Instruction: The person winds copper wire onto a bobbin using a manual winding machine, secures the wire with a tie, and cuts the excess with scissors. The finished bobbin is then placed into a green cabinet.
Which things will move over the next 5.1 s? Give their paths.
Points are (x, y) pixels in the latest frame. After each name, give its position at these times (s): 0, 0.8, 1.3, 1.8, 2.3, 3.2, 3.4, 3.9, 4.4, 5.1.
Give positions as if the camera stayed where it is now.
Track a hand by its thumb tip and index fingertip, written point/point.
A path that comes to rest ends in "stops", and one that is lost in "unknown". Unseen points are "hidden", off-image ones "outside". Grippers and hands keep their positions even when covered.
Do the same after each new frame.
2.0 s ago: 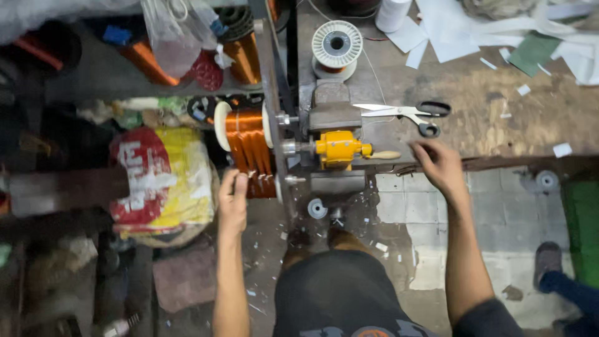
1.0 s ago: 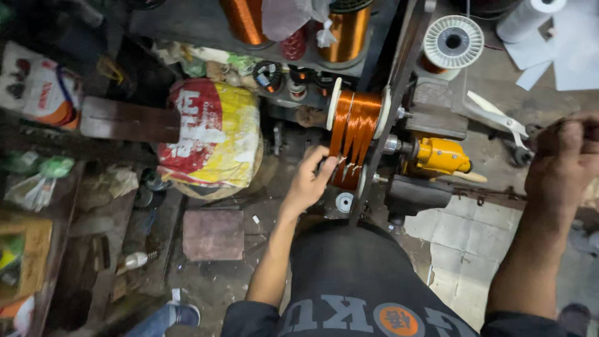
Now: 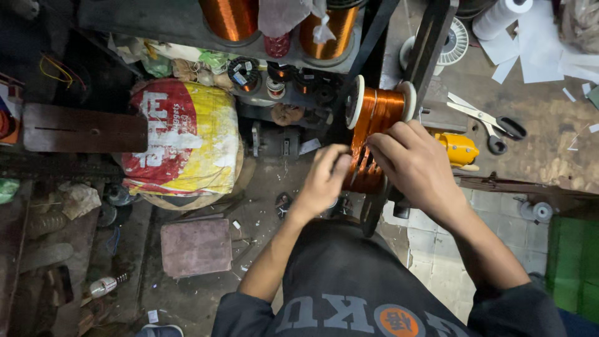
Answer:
white tie string: hidden (362, 146) (367, 148) (351, 145) (360, 147) (360, 154) (361, 150) (362, 141) (363, 132) (362, 132)
winding bobbin frame with copper coil: (374, 131) (378, 130) (378, 130) (378, 130) (378, 130) (380, 121) (383, 123) (382, 123) (373, 145) (371, 141)
left hand: (350, 157)/(349, 149) (335, 151)/(337, 146) (364, 154)/(361, 144) (340, 150)/(339, 140) (351, 150)/(352, 148) (354, 166)/(355, 159) (359, 165)/(357, 158) (355, 150)/(352, 144) (359, 133)/(360, 123) (360, 133)/(355, 125)
right hand: (372, 153)/(372, 140) (389, 159)/(387, 143) (375, 159)/(372, 142) (361, 154)/(361, 144) (379, 157)/(370, 144) (375, 156)/(369, 139) (364, 158)/(360, 150) (362, 158)/(362, 146) (374, 132)/(371, 129) (376, 137)/(371, 125)

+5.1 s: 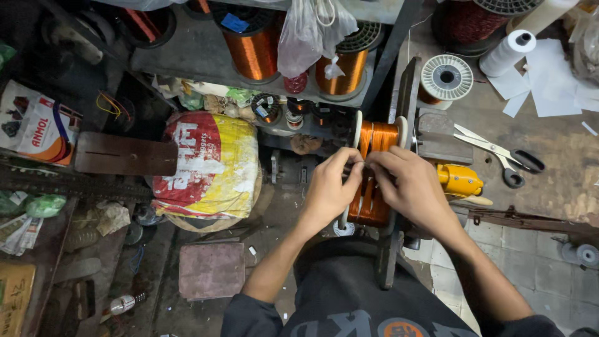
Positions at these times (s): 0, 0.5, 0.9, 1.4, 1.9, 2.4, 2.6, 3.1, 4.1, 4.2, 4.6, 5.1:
black-handled scissors: (499, 151) (499, 151) (499, 151) (499, 151) (499, 151) (499, 151) (499, 151) (498, 153) (499, 153) (498, 157) (523, 189) (449, 260)
white tie string: (365, 164) hidden hidden hidden (371, 165) (392, 151) (390, 152) (386, 149) (388, 153) (390, 152) (392, 153) (384, 166)
left hand: (362, 164)/(358, 157) (363, 173)/(360, 162) (363, 171)/(360, 156) (359, 163)/(354, 159) (348, 169)/(349, 160) (362, 172)/(364, 159) (354, 174)/(352, 161) (349, 165)/(345, 160) (355, 171)/(358, 169) (359, 171)/(356, 163) (361, 171)/(357, 166) (348, 181)/(346, 176)
right hand: (377, 168)/(372, 157) (375, 164)/(373, 161) (374, 165)/(372, 161) (374, 167)/(373, 161) (393, 176)/(389, 160) (437, 165)/(440, 158) (506, 156)/(510, 148) (523, 174)/(523, 161) (514, 182)/(522, 169) (514, 182)/(523, 174) (530, 216)/(543, 212) (467, 274)/(430, 269)

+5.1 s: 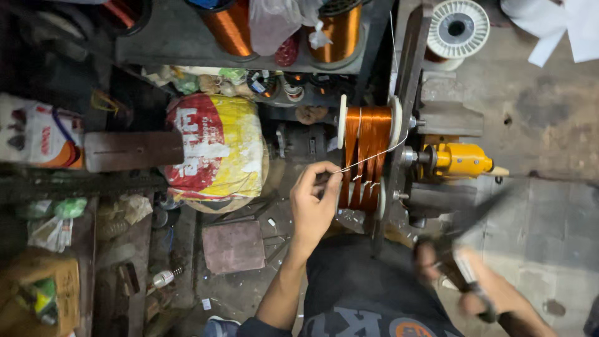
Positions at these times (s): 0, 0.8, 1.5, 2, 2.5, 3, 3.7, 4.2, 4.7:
black-handled scissors: (451, 248) (353, 203) outside outside (517, 96) (510, 99) stops
white tie string: (374, 156) (373, 158) (512, 98) (506, 102) (501, 105) (497, 107) hidden hidden hidden
left hand: (337, 173)/(335, 168) (338, 178)/(333, 174) (547, 176)/(554, 160) (535, 134)/(531, 132) (527, 183)/(520, 177) (331, 173)/(329, 161) (351, 168)/(359, 166) (351, 187)/(351, 180) (351, 182)/(352, 181)
right hand: (469, 265)/(433, 254) (353, 253)/(362, 240) (551, 279)/(573, 228) outside (513, 124)/(528, 108) (492, 218)/(486, 216) (370, 219)/(387, 197) (368, 219)/(371, 206) (364, 220)/(370, 202)

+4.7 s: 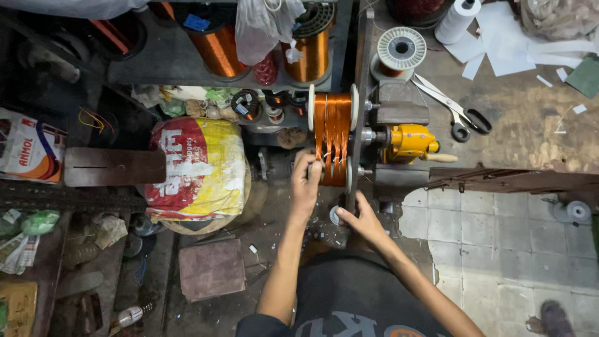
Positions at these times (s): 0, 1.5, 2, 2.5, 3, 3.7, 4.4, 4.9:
left hand: (321, 163)/(322, 164) (306, 153)/(316, 161) (308, 150)/(317, 145) (309, 144)/(318, 135) (304, 146)/(322, 132) (308, 144)/(319, 130) (311, 146)/(325, 155) (315, 145)/(319, 156)
right hand: (337, 210)/(342, 196) (329, 171)/(321, 164) (339, 172)/(334, 155) (339, 165)/(332, 152) (334, 181)/(329, 169) (343, 170)/(342, 158) (343, 185)/(338, 174) (351, 169)/(348, 158)

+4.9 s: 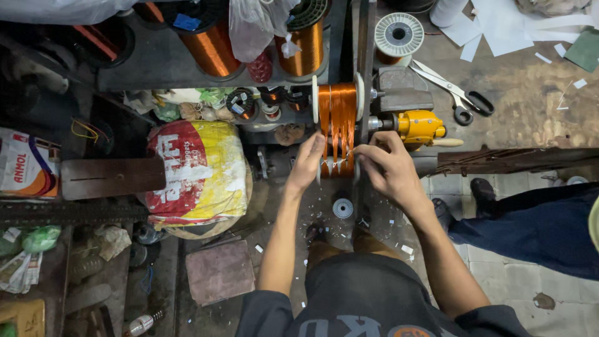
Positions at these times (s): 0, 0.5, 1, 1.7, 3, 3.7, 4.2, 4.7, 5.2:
black-handled scissors: (453, 90) (453, 90) (453, 90) (474, 109) (355, 245) (467, 215) (475, 108) hidden hidden
left hand: (321, 138)/(326, 149) (321, 139)/(335, 144) (309, 187)/(315, 172) (326, 214)/(332, 205) (323, 242)/(327, 237) (325, 243)/(328, 241) (331, 237)/(329, 237) (328, 297)/(325, 296) (345, 317)/(344, 314)
right hand: (362, 159)/(358, 149) (366, 170)/(358, 158) (480, 119)/(480, 107) (501, 130)/(508, 124) (385, 269)/(381, 252) (435, 232)/(451, 214) (483, 139)/(496, 129) unknown

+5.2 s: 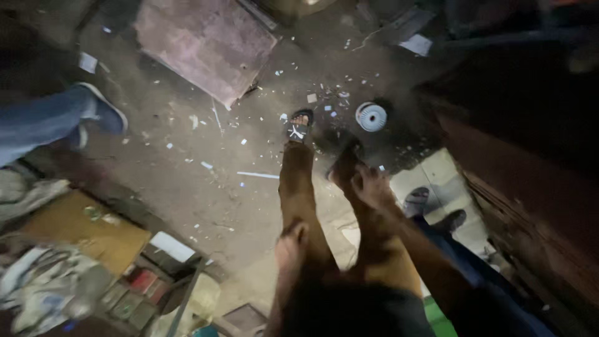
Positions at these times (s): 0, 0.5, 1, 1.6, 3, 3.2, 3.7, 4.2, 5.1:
white spool of copper wire: (371, 117) (373, 117) (373, 141) (417, 258) outside outside (464, 322) (285, 71) (215, 26)
left hand: (302, 232)/(302, 228) (303, 215)/(296, 207) (309, 229)/(290, 216) (366, 298)/(373, 252) outside outside outside (103, 196)/(97, 189) (265, 252)/(264, 245)
right hand: (355, 178)/(357, 167) (359, 125)/(365, 114) (369, 146)/(380, 128) outside/(504, 323) outside outside outside (276, 103)/(286, 52) (229, 122)/(224, 116)

